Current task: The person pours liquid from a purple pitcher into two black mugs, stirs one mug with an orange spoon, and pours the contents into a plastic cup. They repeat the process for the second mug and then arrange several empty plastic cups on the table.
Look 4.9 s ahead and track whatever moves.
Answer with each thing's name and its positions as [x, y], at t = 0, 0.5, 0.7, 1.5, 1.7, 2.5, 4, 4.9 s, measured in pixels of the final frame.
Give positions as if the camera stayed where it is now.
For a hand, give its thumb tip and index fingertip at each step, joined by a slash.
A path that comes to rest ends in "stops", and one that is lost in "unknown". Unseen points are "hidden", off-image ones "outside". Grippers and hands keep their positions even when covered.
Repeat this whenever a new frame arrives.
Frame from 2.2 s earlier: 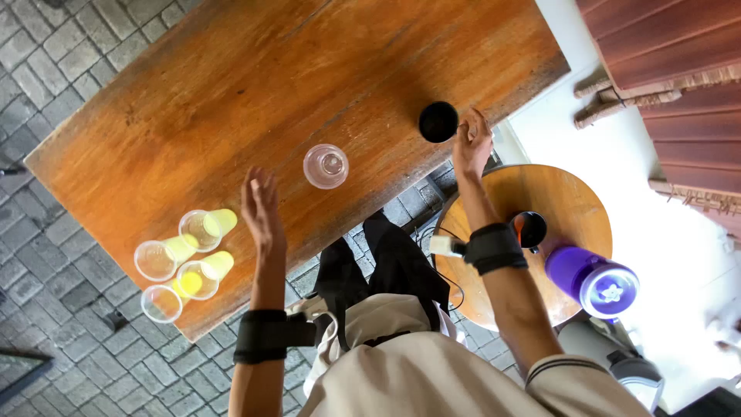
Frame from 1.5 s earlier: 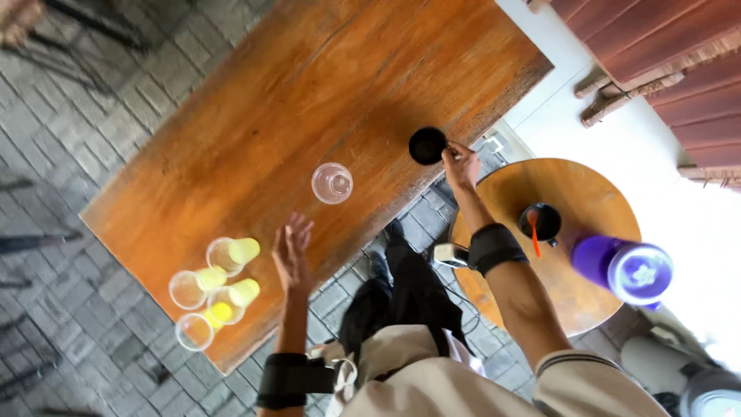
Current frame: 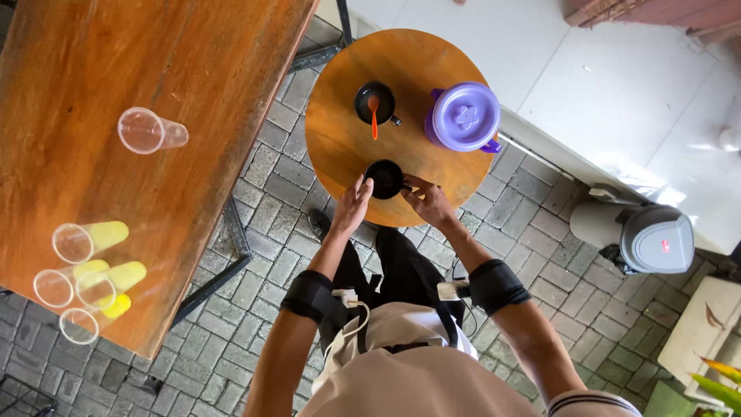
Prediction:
black mug: [384, 180] [422, 172] stops
orange spoon: [374, 116] [374, 116] [374, 116] [425, 114] [428, 115] [429, 177] [442, 173] [418, 133]
left hand: [369, 181]/[361, 176] [361, 179]/[354, 169] [355, 176]/[353, 169] [339, 183]/[340, 176] [338, 182]/[338, 175] [354, 184]/[351, 176] [352, 189]/[351, 180] [361, 186]/[357, 171]
right hand: [403, 192]/[404, 176] [425, 171]/[426, 154] [412, 140]/[419, 139] [438, 138]/[432, 147] [442, 141]/[435, 148] [450, 198]/[447, 201] [462, 194]/[462, 194] [466, 152]/[468, 154]

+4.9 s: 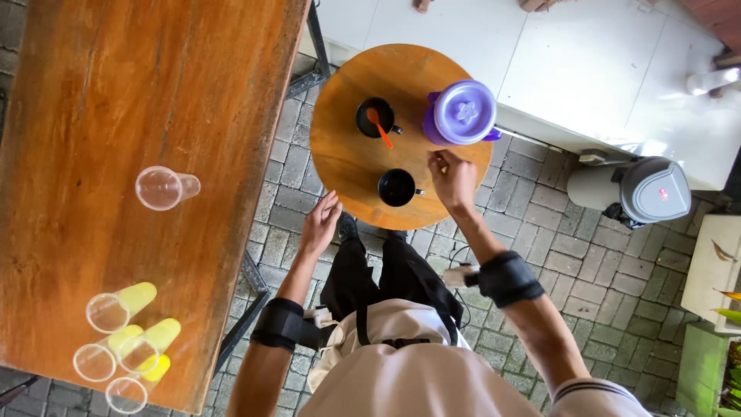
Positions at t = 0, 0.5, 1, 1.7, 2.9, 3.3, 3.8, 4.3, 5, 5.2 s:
purple pitcher with lid: [461, 114] [461, 114] [467, 147] [449, 248] [423, 273] [420, 279] [417, 284] [412, 286] [410, 283] [406, 285]
left hand: [339, 204]/[332, 191] [391, 218]/[384, 199] [418, 241]/[405, 219] [481, 270]/[445, 219] [482, 272]/[460, 223] [484, 276]/[467, 224] stops
right hand: [431, 155]/[433, 155] [489, 130]/[509, 112] [489, 139]/[484, 131] [484, 207]/[485, 184] [456, 218]/[464, 198] [454, 219]/[470, 207] [452, 221]/[469, 207] [447, 224]/[464, 210] [439, 227]/[456, 209] [437, 229]/[452, 206]

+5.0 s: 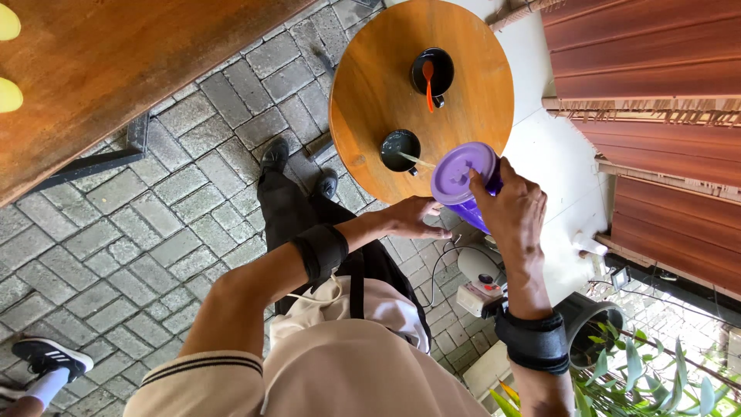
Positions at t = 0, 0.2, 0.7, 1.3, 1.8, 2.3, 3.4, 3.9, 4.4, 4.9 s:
purple pitcher with lid: [465, 183] [466, 182] [464, 178] [459, 187] [466, 169] [431, 142] [201, 82] [164, 76] [141, 76] outside
left hand: [449, 239]/[456, 199] [449, 239]/[456, 199] [449, 234]/[456, 196] [428, 222]/[433, 172] [454, 199]/[469, 141] [404, 172]/[422, 109] [117, 92]/[87, 46] [29, 84]/outside outside outside
right hand: [472, 172]/[492, 169] [471, 172]/[494, 164] [468, 170]/[493, 157] [494, 200]/[499, 190] [516, 201]/[522, 189] [476, 179]/[493, 157] [179, 64]/[191, 33] [164, 95]/[165, 40] [141, 153]/[137, 68] outside

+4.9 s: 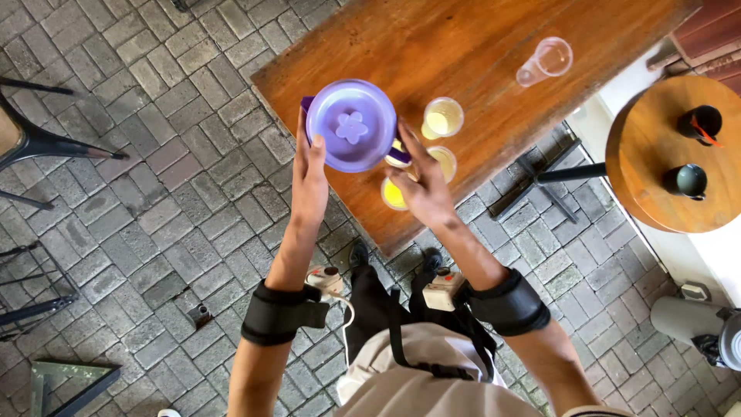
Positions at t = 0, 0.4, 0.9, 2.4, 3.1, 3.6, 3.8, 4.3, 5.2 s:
orange spoon: [703, 131] [703, 131] [703, 131] [703, 131] [703, 131] [703, 131] [703, 131] [693, 146] [716, 161]
purple pitcher with lid: [351, 126] [322, 113] [306, 130] [259, 97] stops
left hand: [317, 135]/[305, 105] [285, 88]/[281, 76] [272, 104]/[269, 91] [493, 207]/[495, 169] [734, 157]/[715, 146] [656, 187]/[655, 166] [649, 191]/[654, 165] [654, 184]/[656, 160] [630, 196]/[645, 172]
right hand: [389, 171]/[401, 119] [328, 136]/[348, 99] [304, 148]/[331, 117] [619, 273]/[626, 246] outside [697, 171]/[715, 163] [686, 157]/[703, 152] [695, 168]/[695, 169] [717, 187]/[721, 189]

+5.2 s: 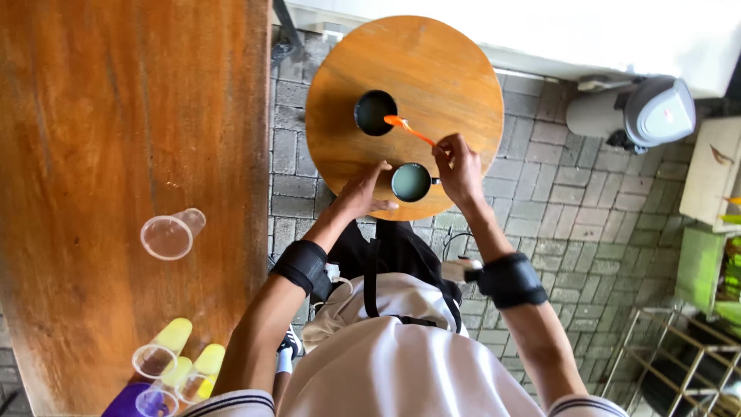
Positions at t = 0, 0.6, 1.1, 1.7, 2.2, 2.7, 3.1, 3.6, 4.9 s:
orange spoon: [411, 131] [411, 194] [426, 186] [418, 184] [411, 187] [408, 191] [416, 200] [422, 198] [412, 188]
left hand: [396, 207]/[388, 165] [403, 214]/[411, 165] [402, 211]/[410, 165] [401, 214]/[410, 168] stops
right hand: [437, 148]/[442, 146] [419, 206]/[417, 194] [434, 190]/[434, 186] [425, 188]/[425, 183] [418, 192]/[418, 188] [415, 196]/[416, 193] [424, 201]/[425, 198] [427, 200]/[429, 200] [419, 194]/[421, 189]

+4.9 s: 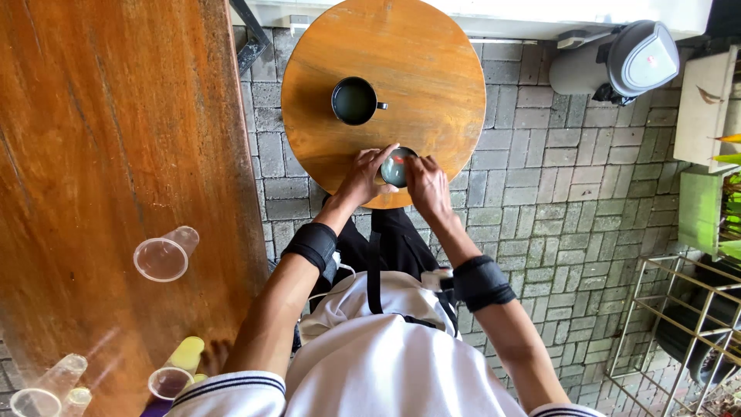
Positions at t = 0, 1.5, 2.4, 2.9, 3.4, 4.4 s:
orange spoon: [399, 161] [396, 170] [414, 165] stops
right hand: [407, 166]/[408, 160] [403, 175]/[405, 174] [420, 164]/[420, 166] stops

